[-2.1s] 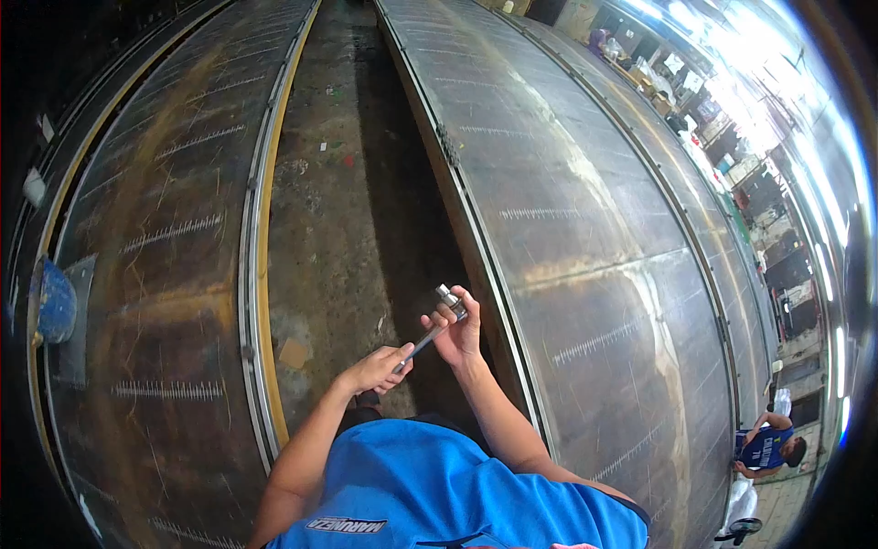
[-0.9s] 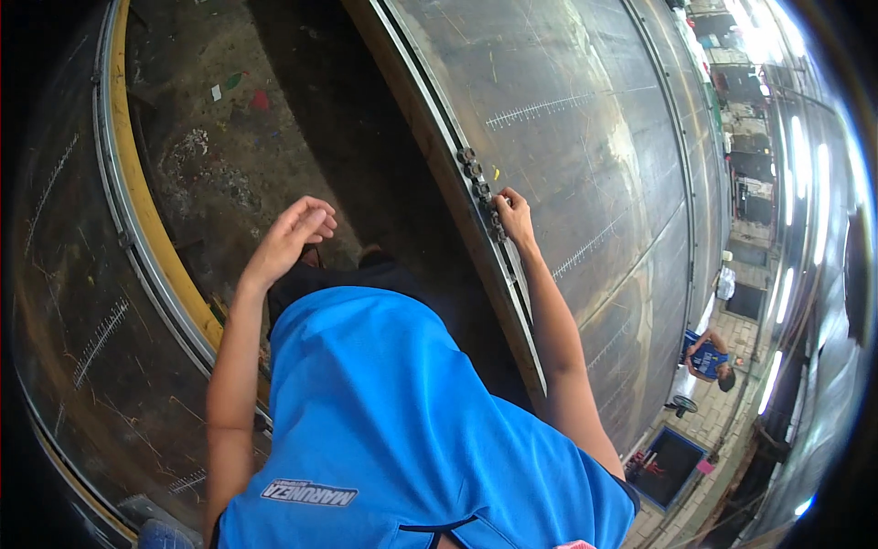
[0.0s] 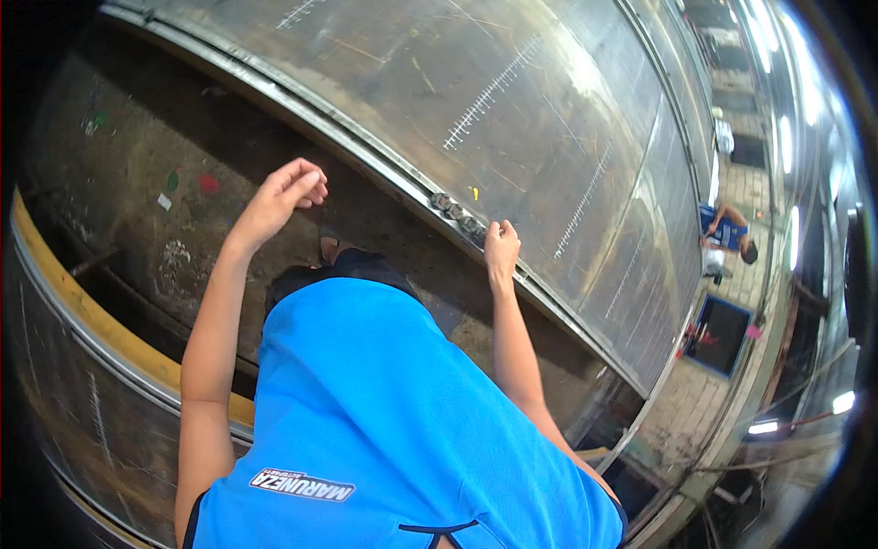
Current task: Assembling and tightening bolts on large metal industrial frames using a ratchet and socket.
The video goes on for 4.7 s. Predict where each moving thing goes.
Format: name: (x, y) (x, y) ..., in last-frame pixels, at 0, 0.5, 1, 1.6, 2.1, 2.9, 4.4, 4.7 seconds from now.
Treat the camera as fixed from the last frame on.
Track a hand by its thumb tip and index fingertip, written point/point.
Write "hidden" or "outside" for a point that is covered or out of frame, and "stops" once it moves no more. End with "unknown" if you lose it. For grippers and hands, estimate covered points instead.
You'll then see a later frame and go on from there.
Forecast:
left hand: (316, 172)/(322, 183) (278, 44)/(278, 36) (271, 54)/(276, 45) (272, 57)/(277, 50) (267, 58)/(272, 53) stops
right hand: (498, 224)/(499, 234) (489, 218)/(489, 230) (467, 201)/(472, 213) (477, 216)/(470, 226) (490, 221)/(486, 237) (481, 217)/(479, 230) (472, 211)/(476, 218) (473, 219)/(476, 225)

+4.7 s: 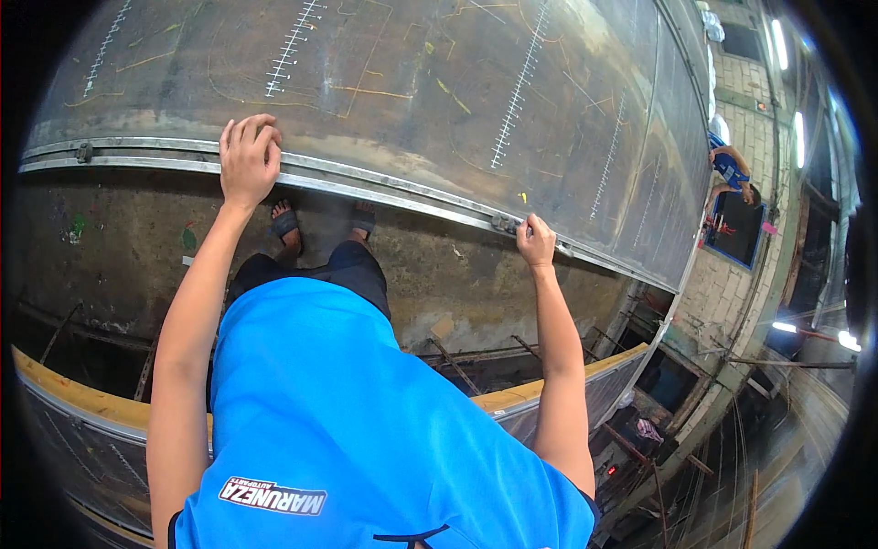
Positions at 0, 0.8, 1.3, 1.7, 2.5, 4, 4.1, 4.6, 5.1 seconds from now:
steel ratchet wrench with socket: hidden hidden (530, 230) (526, 269) (516, 255) (486, 252) (478, 242) (477, 239) (481, 261)
left hand: (272, 140)/(273, 136) (275, 143)/(276, 140) (274, 139)/(276, 134) (443, 179)/(450, 156) (540, 210)/(531, 209) (535, 216)/(541, 207) (537, 214)/(541, 205) (534, 211)/(535, 205) (521, 206)/(528, 206)
right hand: (525, 221)/(529, 227) (536, 220)/(535, 227) (523, 221)/(534, 225) (518, 233)/(534, 218) (505, 236)/(514, 208) (472, 269)/(461, 276) (463, 256)/(454, 264) (465, 254)/(455, 255) (492, 260)/(482, 263)

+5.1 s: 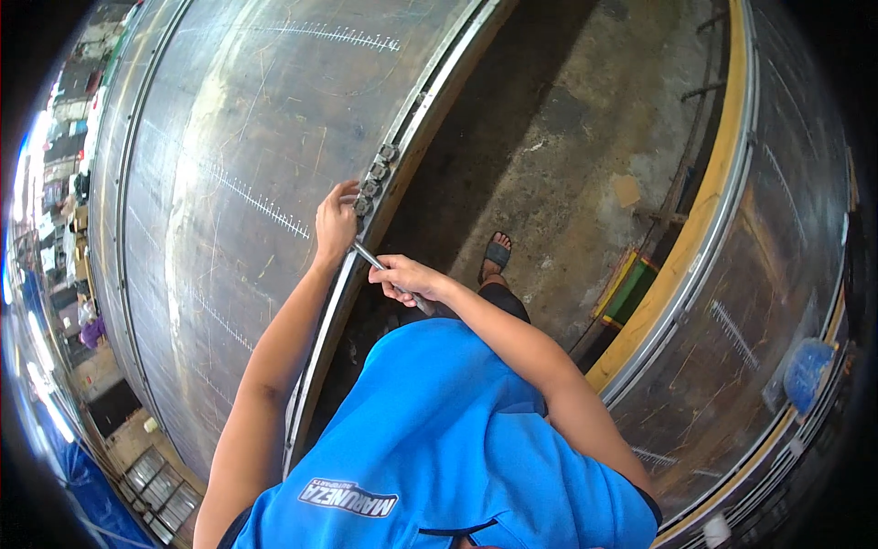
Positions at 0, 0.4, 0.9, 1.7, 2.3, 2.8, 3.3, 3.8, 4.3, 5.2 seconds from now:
steel ratchet wrench with socket: (386, 272) (380, 258) (384, 255) (392, 230) (388, 219) (400, 220) (391, 217) (380, 223) (386, 224) (391, 221)
left hand: (341, 208)/(352, 184) (337, 212)/(346, 200) (348, 231)/(357, 231) (351, 228)/(359, 222) (321, 224)/(320, 215) (310, 238)/(320, 224) (317, 219)/(334, 207) (344, 241)/(334, 224) (351, 240)/(349, 227) (351, 238)/(350, 218)
right hand: (370, 275)/(377, 280) (375, 268)/(392, 274) (388, 261)/(398, 272) (391, 236)/(402, 235) (373, 230)/(354, 222) (365, 245)/(350, 248) (363, 237)/(357, 241) (365, 232)/(358, 230) (358, 228)/(355, 224) (365, 226)/(364, 224)

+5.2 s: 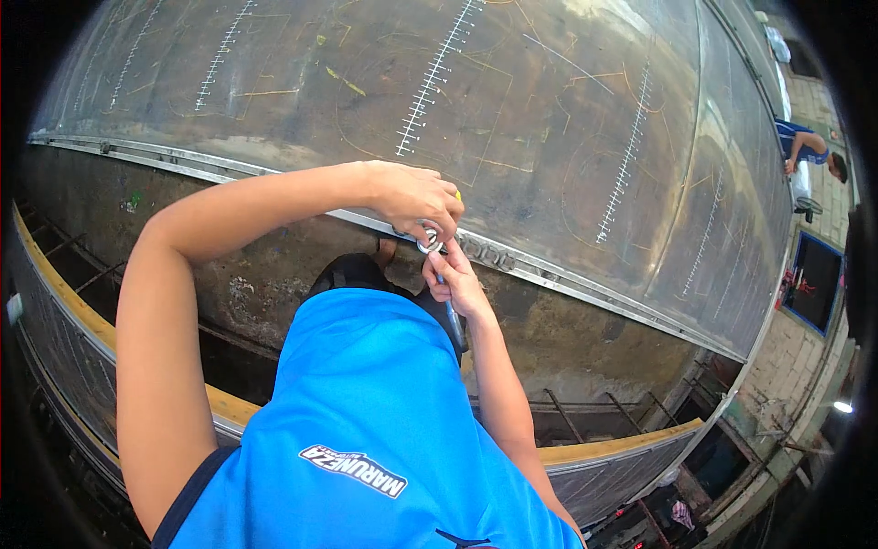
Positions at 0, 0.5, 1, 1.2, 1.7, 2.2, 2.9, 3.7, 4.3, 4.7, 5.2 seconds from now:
steel ratchet wrench with socket: (446, 291) (444, 291) (444, 294) (443, 296) (442, 292) (436, 289) (427, 279) (421, 267) (387, 258) (361, 234) (381, 251)
left hand: (421, 246)/(442, 240) (421, 246)/(446, 241) (423, 249)/(446, 238) (423, 249)/(446, 237) (413, 257)/(447, 243) (415, 256)/(446, 239) (415, 242)/(424, 214) (431, 221)/(410, 197) (436, 216)/(402, 197) (437, 214)/(400, 196) (447, 222)/(409, 199)
right hand: (432, 252)/(427, 234) (433, 251)/(428, 239) (432, 252)/(433, 228) (430, 255)/(431, 231) (425, 262)/(431, 226) (421, 267)/(426, 252) (425, 280)/(413, 288) (418, 272)/(408, 278) (387, 251)/(375, 255) (367, 220)/(353, 210) (384, 242)/(370, 246)

